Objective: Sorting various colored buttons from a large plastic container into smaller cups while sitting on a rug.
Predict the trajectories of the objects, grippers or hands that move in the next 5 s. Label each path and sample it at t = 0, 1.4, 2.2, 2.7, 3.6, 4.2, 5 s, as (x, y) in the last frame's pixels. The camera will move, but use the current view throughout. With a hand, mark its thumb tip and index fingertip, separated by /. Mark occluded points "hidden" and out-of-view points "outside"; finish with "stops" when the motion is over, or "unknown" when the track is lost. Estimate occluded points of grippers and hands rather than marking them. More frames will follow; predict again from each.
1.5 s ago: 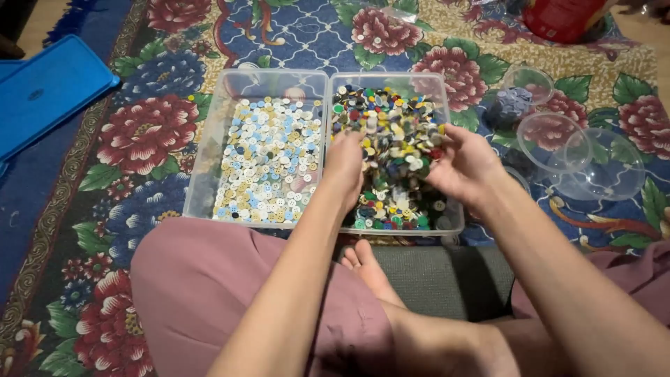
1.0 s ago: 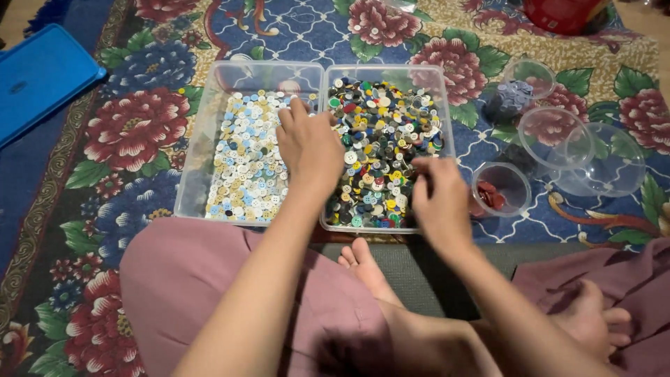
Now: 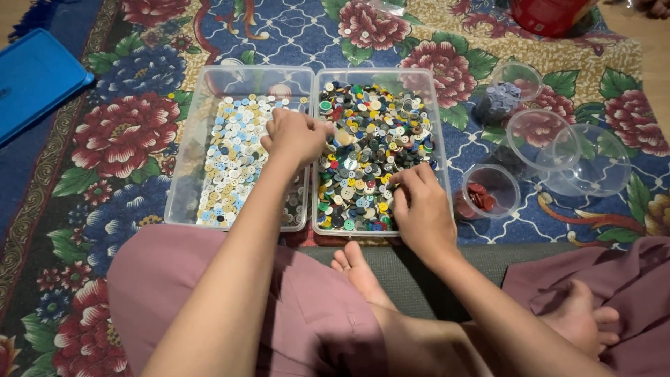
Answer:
left hand: (326, 126)/(323, 136) (363, 191)/(344, 166) (372, 172)/(345, 178) (351, 126)/(328, 132) (326, 156)/(326, 132) (363, 162)/(344, 159) (334, 181)/(333, 168)
right hand: (403, 191)/(391, 187) (409, 193)/(403, 181) (385, 161)/(392, 176) (426, 104)/(408, 116) (405, 191)/(392, 192) stops

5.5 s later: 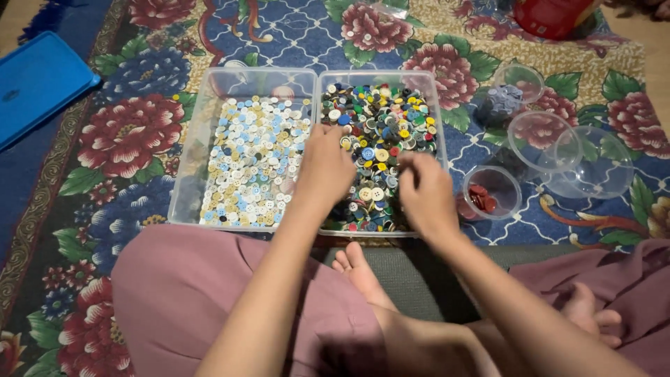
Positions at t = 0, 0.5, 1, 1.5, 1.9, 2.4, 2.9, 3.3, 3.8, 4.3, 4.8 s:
light pink button: hidden hidden hidden (397, 125) (391, 125) (415, 149) (442, 175) (464, 197) stops
black oblong toggle button: hidden hidden hidden hidden hidden hidden hidden hidden (402, 179) (427, 134) (451, 90)
left hand: (341, 152)/(346, 133) (351, 169)/(327, 133) (383, 194)/(398, 185) (345, 178)/(325, 145) (345, 181)/(343, 145) (380, 210)/(402, 187) (350, 197)/(345, 170) (347, 207)/(349, 181) (348, 207)/(356, 184) (350, 203)/(357, 183) (362, 201)/(347, 181)
right hand: (410, 172)/(397, 164) (392, 118)/(394, 110) (381, 145)/(389, 132) (379, 132)/(387, 123) (387, 135)/(392, 129) (473, 170)/(484, 174) (437, 186)/(426, 178) (389, 223)/(397, 201) (396, 198)/(413, 166) (463, 121)/(466, 126) (394, 191)/(417, 179)

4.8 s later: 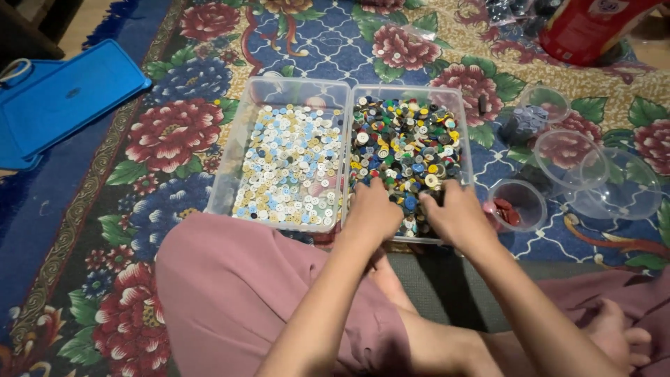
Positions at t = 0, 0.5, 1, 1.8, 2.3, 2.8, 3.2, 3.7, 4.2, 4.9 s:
bright pink button: hidden hidden hidden hidden hidden hidden hidden (381, 163) (383, 161) (401, 183)
left hand: (391, 204)/(377, 185) (398, 173)/(393, 175) (373, 172)/(367, 148) (385, 212)/(371, 177) (390, 199)/(366, 184) (392, 179)/(367, 190) (386, 148)/(365, 139) (386, 186)/(387, 177) (382, 167)/(377, 153) (394, 183)/(391, 186)
right hand: (422, 197)/(443, 188) (440, 165)/(423, 178) (467, 169)/(456, 144) (436, 207)/(432, 195) (422, 211)/(435, 216) (412, 190)/(417, 204) (458, 132)/(453, 141) (453, 193)/(449, 178) (428, 200)/(423, 191) (443, 220)/(416, 205)

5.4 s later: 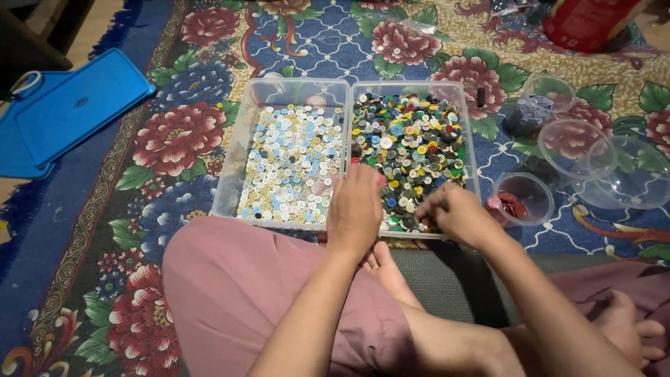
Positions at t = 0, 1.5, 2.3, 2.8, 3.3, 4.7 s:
bright pink button: (381, 180) (352, 164) stops
left hand: (376, 178)/(376, 184) (345, 160)/(349, 169) stops
right hand: (437, 215)/(424, 218) (399, 216)/(379, 205) (410, 190)/(408, 171) (399, 198)/(414, 168) (419, 207)/(441, 218) (465, 155)/(461, 131)

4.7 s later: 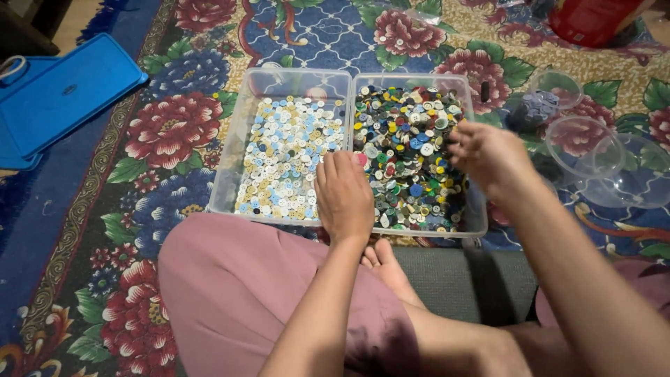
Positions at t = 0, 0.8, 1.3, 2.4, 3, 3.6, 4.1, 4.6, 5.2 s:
bright pink button: (361, 159) (359, 160) (357, 160) (358, 160) (342, 156) hidden hidden hidden hidden
left hand: (352, 154)/(357, 166) (350, 156)/(357, 164) (349, 155)/(355, 164) (347, 157)/(356, 164) (328, 156)/(339, 158) (314, 160)/(320, 142) (393, 91)/(387, 83) (386, 70)/(389, 84) (386, 110)/(384, 144)
right hand: (472, 149)/(468, 124) (403, 211)/(414, 223) (378, 181)/(378, 212) (460, 151)/(452, 151) (367, 189)/(364, 151) (439, 143)/(440, 132) (429, 83)/(438, 81) (448, 63)/(422, 81) (454, 142)/(436, 151)

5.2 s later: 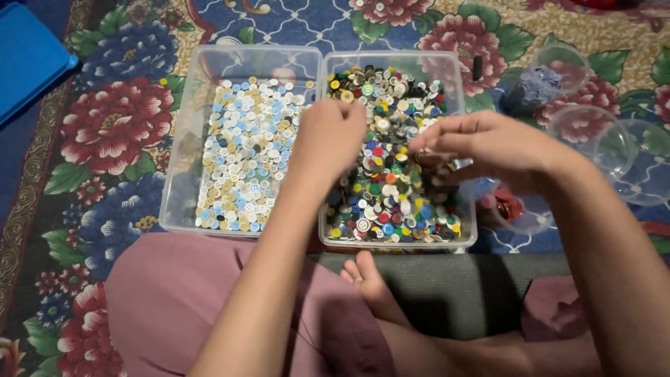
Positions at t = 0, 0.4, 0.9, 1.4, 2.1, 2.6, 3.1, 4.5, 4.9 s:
bright pink button: hidden hidden hidden hidden (417, 144) hidden hidden (514, 218) (514, 218)
left hand: (356, 108)/(356, 146) (348, 102)/(350, 92) (355, 101)/(350, 94) (350, 148)/(359, 140) (407, 145)/(388, 122) (390, 109)/(364, 97) (352, 56)/(331, 66) (383, 164)/(390, 175) (358, 192)/(359, 176)
right hand: (432, 145)/(413, 153) (388, 100)/(368, 87) (365, 97)/(367, 85) (395, 103)/(402, 100) (431, 141)/(424, 139) (496, 166)/(500, 159) (411, 70)/(418, 68) (445, 164)/(433, 161) (438, 153)/(431, 143)

